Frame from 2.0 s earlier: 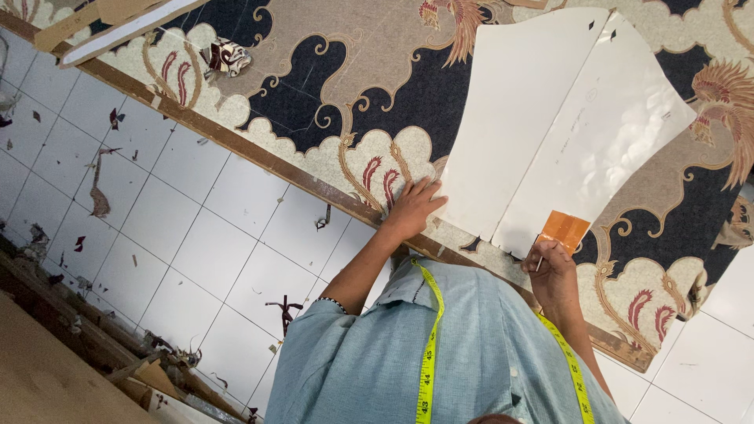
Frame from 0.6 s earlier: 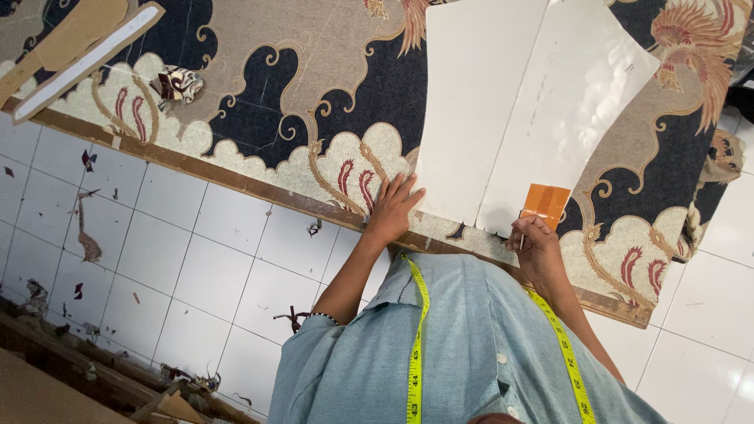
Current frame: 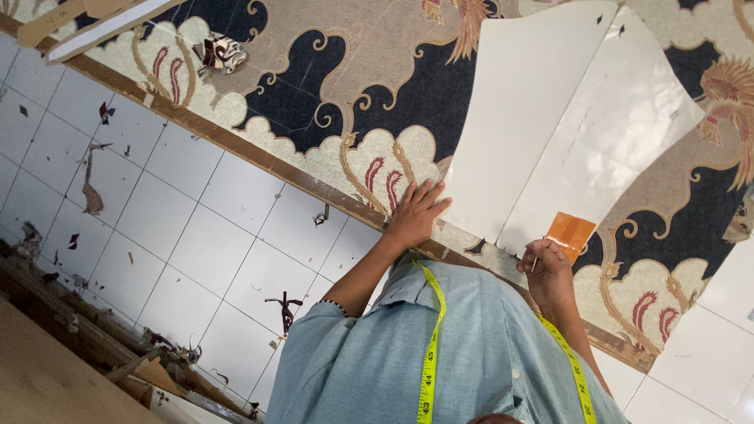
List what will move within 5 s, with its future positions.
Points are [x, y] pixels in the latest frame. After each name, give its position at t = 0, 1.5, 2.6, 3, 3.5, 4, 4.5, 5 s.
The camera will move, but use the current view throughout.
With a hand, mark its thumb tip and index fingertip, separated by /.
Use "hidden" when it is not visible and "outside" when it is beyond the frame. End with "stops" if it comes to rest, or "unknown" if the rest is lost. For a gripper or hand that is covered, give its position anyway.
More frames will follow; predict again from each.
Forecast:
large card sleeve pattern with orange tape: [560, 124] [560, 124] [560, 124] [560, 124] [560, 124] [552, 145] [551, 142] [576, 153]
white tailor's chalk: [534, 264] [492, 241] hidden hidden hidden hidden hidden hidden
left hand: [427, 214]/[449, 199] [438, 213]/[455, 201] [421, 218]/[438, 208] [414, 220]/[429, 211] [416, 220]/[426, 211] [437, 214]/[430, 195] [451, 203]/[443, 198] [483, 223]/[486, 220]
right hand: [536, 244]/[533, 250] [502, 238]/[500, 237] [567, 281]/[571, 275] [559, 278]/[561, 272] [550, 259]/[554, 254] [547, 262]/[574, 250] [542, 262]/[563, 254] [550, 264]/[571, 255]

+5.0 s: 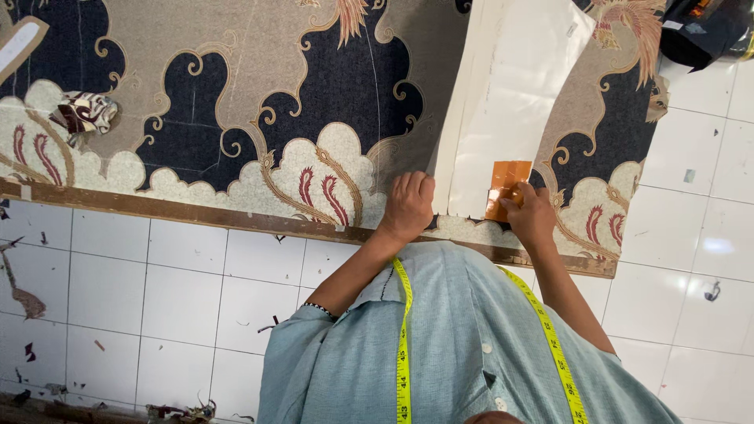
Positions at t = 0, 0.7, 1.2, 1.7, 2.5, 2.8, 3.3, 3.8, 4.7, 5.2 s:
large card sleeve pattern with orange tape: [489, 92] [467, 86] [463, 92] [463, 97] [462, 75] [464, 63] [465, 62] [468, 87] stops
left hand: [427, 189]/[429, 186] [385, 184]/[378, 177] [382, 181]/[375, 172] [379, 183]/[371, 172] [382, 172]/[379, 156] [379, 174]/[384, 155] [381, 173]/[385, 154] [378, 188]/[383, 170] [376, 190]/[380, 174] [375, 192]/[378, 177]
right hand: [503, 200]/[519, 185] [502, 202]/[518, 186] [500, 201]/[516, 185] [497, 203]/[513, 188] [495, 190]/[511, 176] [497, 185]/[512, 171] [500, 184]/[516, 170] [498, 200]/[515, 185] [495, 203]/[513, 189] [494, 206]/[512, 191]

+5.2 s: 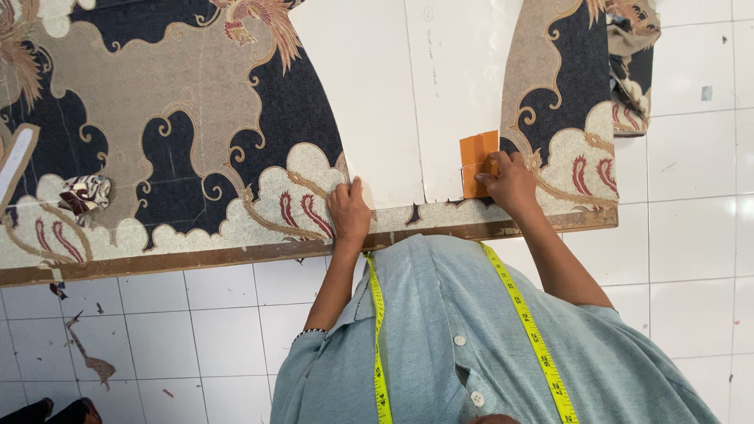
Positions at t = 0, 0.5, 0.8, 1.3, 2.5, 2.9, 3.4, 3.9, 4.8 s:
large card sleeve pattern with orange tape: [413, 73] [412, 91] [410, 69] [411, 51] [412, 43] [412, 55] [415, 66] [417, 82] [420, 88]
left hand: [359, 193]/[358, 178] [358, 194]/[357, 178] [359, 182]/[359, 165] [359, 176]/[358, 160] [359, 176]/[358, 158] [359, 178]/[359, 160] [361, 188]/[361, 169] [369, 194]/[359, 178] [372, 187]/[364, 176]
right hand: [477, 176]/[492, 157] [482, 174]/[494, 156] [487, 164]/[499, 151] [489, 161]/[500, 145] [489, 158]/[500, 143] [490, 162]/[500, 147] [489, 172]/[501, 157] [489, 177]/[502, 163] [487, 170]/[498, 161]

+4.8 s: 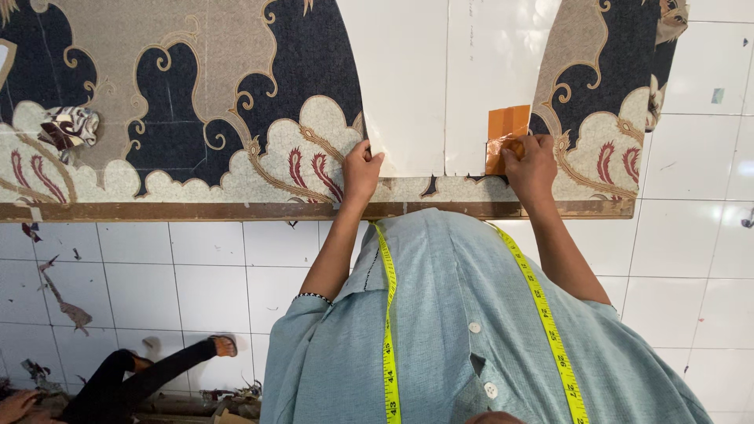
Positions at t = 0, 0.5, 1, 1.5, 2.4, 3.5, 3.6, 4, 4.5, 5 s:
large card sleeve pattern with orange tape: [448, 53] [464, 55] [480, 59] [497, 52] [452, 52] [449, 67] [449, 68] [446, 53] [449, 40] [448, 67]
left hand: [383, 155]/[375, 143] [404, 151]/[402, 132] [459, 174]/[460, 141] [368, 141]/[373, 119] [379, 146]/[370, 129] [357, 151]/[351, 133] [370, 153]/[360, 132] [377, 159]/[370, 137] stops
right hand: [505, 151]/[518, 142] [456, 125]/[478, 107] [476, 71]/[478, 56] [617, 81]/[631, 51] [530, 93]/[535, 78] [521, 94]/[533, 76] [520, 94]/[533, 77] [521, 94]/[534, 76] [524, 96]/[539, 76] [523, 100]/[536, 81]

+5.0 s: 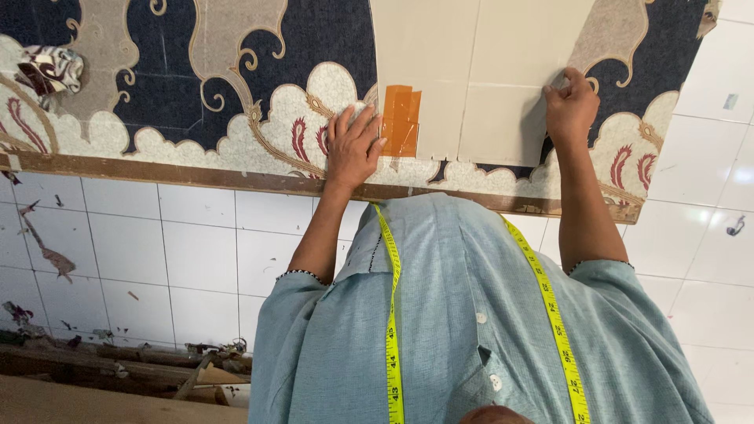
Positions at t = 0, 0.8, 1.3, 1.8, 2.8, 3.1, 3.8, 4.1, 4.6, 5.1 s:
large card sleeve pattern with orange tape: [474, 45] [479, 9] [479, 16] [473, 19] [475, 15] [473, 15] [464, 19] [467, 50] [473, 50] [478, 49]
left hand: [383, 141]/[379, 118] [382, 140]/[380, 117] [380, 147]/[378, 124] [377, 145]/[375, 123] [376, 145]/[375, 122] [375, 145]/[373, 123] [373, 143]/[370, 121] [378, 137]/[377, 113] [373, 130]/[375, 105] [387, 125]/[388, 90]
right hand: [547, 90]/[563, 70] [548, 89]/[566, 70] [543, 95]/[561, 78] [540, 93]/[559, 76] [539, 92]/[557, 76] [537, 93]/[554, 75] [531, 92]/[545, 77] [539, 84]/[553, 68] [546, 95]/[560, 82] [534, 133]/[554, 125]

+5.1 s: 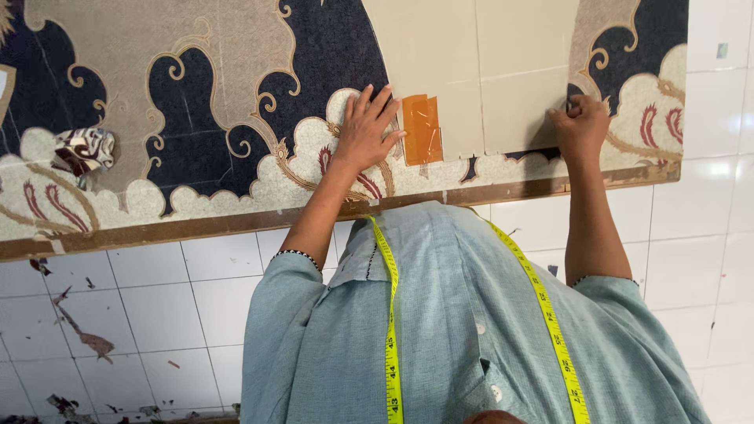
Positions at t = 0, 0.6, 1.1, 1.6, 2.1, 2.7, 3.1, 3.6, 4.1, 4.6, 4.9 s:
large card sleeve pattern with orange tape: [478, 41] [473, 80] [479, 83] [480, 83] [479, 37] [471, 20] [485, 25] [492, 39] [478, 57] stops
white tailor's chalk: hidden hidden hidden hidden hidden hidden hidden hidden [556, 150] [454, 150] [433, 150]
left hand: [405, 132]/[399, 99] [405, 134]/[400, 107] [404, 138]/[399, 110] [405, 144]/[398, 117] [404, 142]/[398, 116] [406, 143]/[400, 118] [401, 147]/[396, 121] [395, 149]/[393, 121] [391, 148]/[402, 127] [411, 149]/[409, 119] [415, 146]/[413, 108]
right hand: [549, 109]/[568, 97] [549, 110]/[564, 106] [549, 114]/[561, 111] [550, 120]/[561, 115] [552, 116]/[563, 114] [555, 120]/[565, 118] [551, 126]/[563, 123] [541, 126]/[553, 124] [558, 133]/[562, 132] [454, 156]/[453, 146] [436, 153]/[435, 144]

